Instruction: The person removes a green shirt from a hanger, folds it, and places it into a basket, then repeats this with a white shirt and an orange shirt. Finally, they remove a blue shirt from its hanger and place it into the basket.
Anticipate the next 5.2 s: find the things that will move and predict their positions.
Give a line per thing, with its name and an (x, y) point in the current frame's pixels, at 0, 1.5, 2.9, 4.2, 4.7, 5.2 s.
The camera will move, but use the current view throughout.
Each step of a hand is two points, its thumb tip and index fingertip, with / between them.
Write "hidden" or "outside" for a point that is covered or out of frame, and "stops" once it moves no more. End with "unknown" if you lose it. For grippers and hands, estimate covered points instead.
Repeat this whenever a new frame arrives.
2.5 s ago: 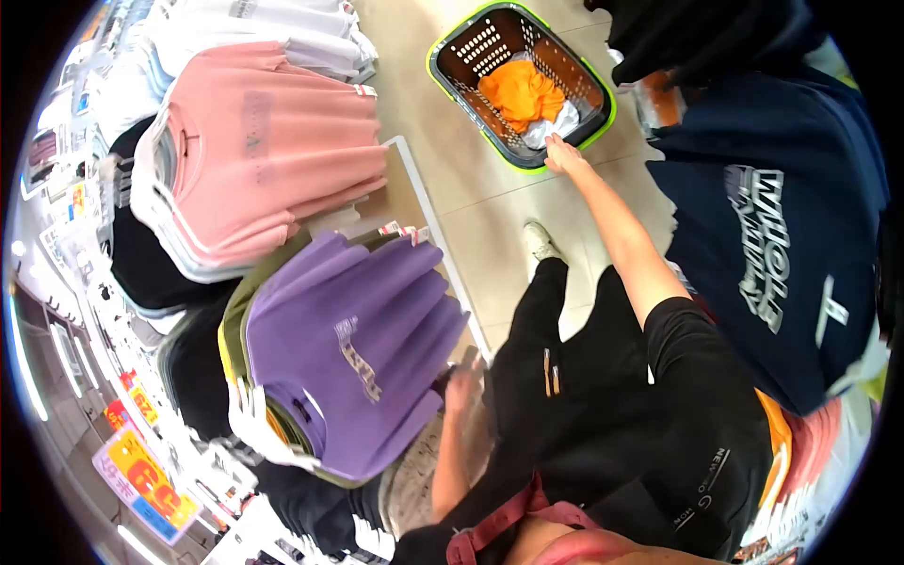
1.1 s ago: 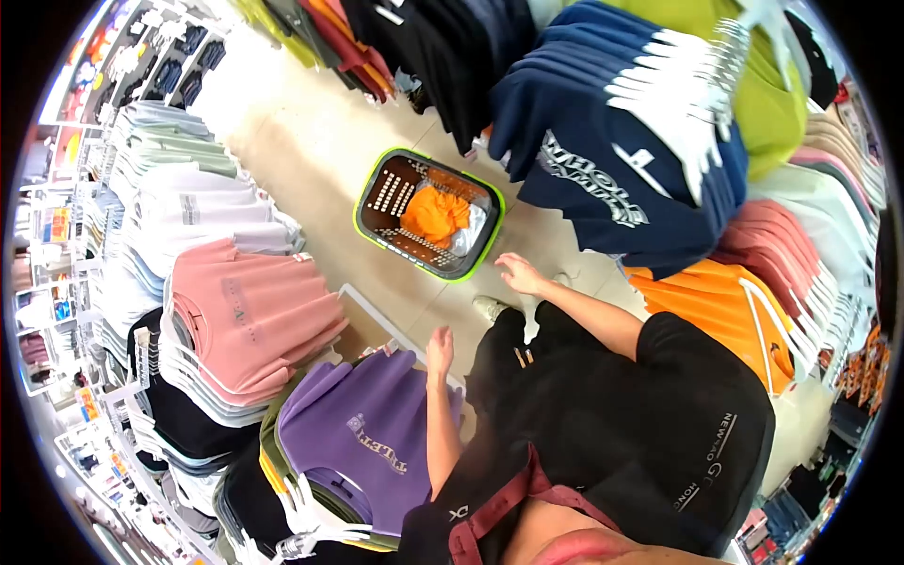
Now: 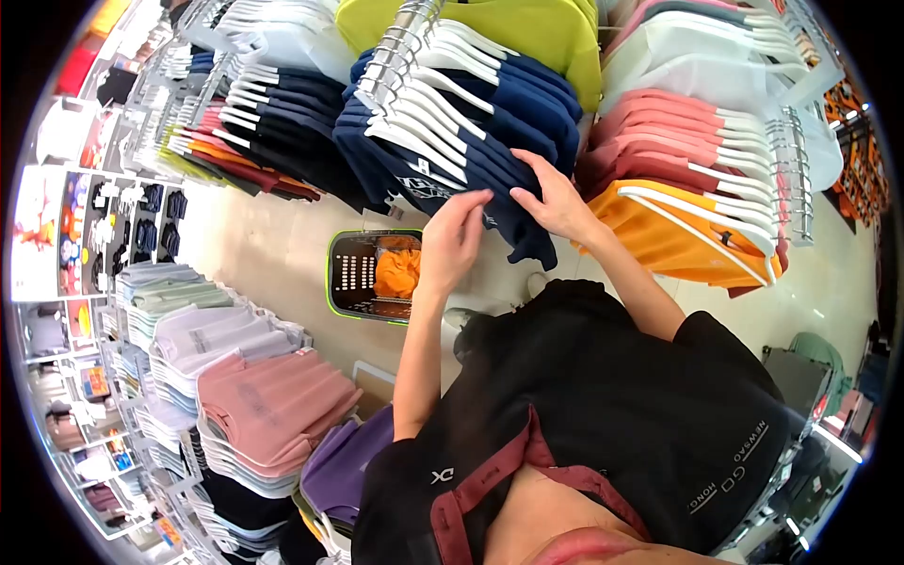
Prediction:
blue T-shirt with white heart print: hidden hidden hidden (537, 125) (512, 112) (513, 107)
left hand: (477, 206)/(482, 193) (500, 213)/(501, 204) (516, 188)/(520, 175) (522, 168)/(520, 156) stops
right hand: (517, 193)/(519, 151) (553, 125)/(561, 117) (539, 166)/(544, 132) (532, 138)/(538, 114) (562, 79)/(567, 69) (564, 80)/(570, 69)

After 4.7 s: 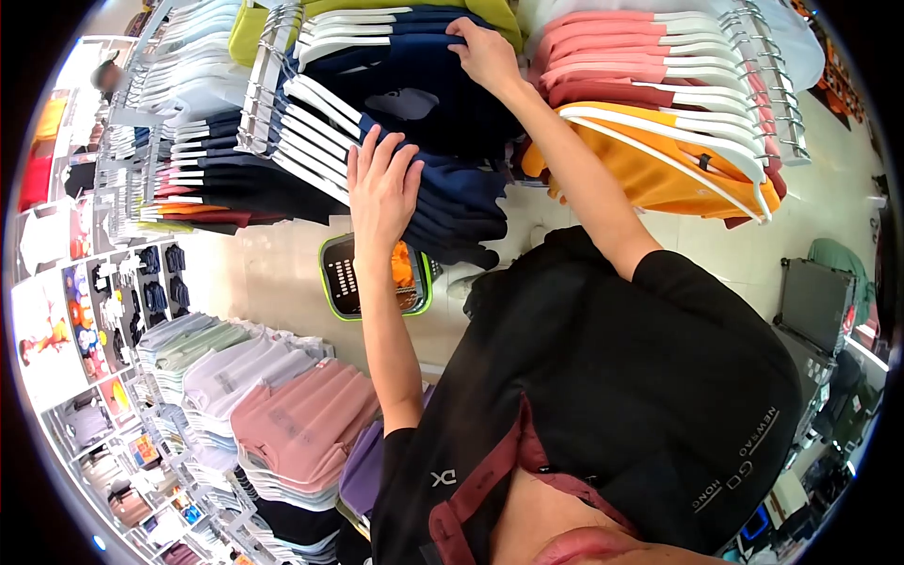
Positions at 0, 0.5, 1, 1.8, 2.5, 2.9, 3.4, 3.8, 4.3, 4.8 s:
blue T-shirt with white heart print: (410, 96) (409, 91) (409, 100) (427, 127) (433, 146) (434, 152) (490, 214) (668, 281) (685, 340) (392, 358)
white plastic hanger: (336, 45) (338, 45) (327, 64) (310, 70) (343, 39) outside hidden hidden hidden (296, 104)
left hand: (416, 162)/(413, 149) (419, 161)/(415, 148) (422, 156)/(417, 142) (414, 168)/(404, 145) (411, 157)/(399, 137) (411, 151)/(399, 128) (425, 193)/(414, 164) (444, 247)/(434, 208) (386, 301)/(405, 263) (399, 414)/(424, 395)
right hand: (452, 42)/(453, 30) (455, 43)/(458, 29) (421, 105)/(421, 77) (400, 113)/(397, 97) (480, 134)/(469, 108) (577, 144)/(566, 81) (732, 422)/(794, 310) unknown

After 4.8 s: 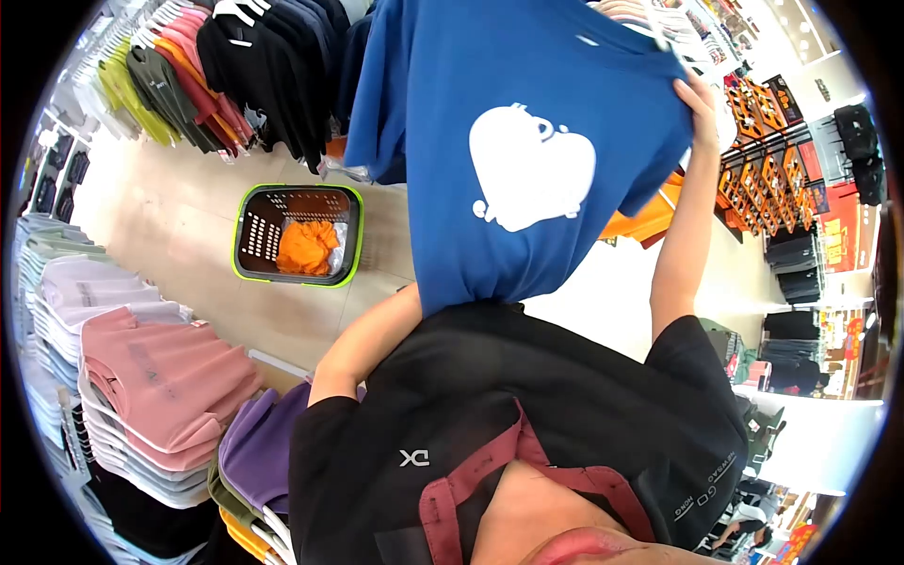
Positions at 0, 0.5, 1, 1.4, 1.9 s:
blue T-shirt with white heart print: (525, 162) (503, 177) (513, 178) (517, 160) (516, 140)
white plastic hanger: (650, 20) (579, 12) (546, 8) (621, 19) (526, 18)
left hand: (492, 235)/(519, 224) (485, 259)/(506, 249) (484, 267)/(502, 260) (451, 264)/(462, 253) (479, 127)/(486, 112)
right hand: (677, 81)/(667, 61) (624, 66)/(609, 54) (631, 74)/(631, 61) (660, 68)/(666, 57) (639, 93)/(648, 83)

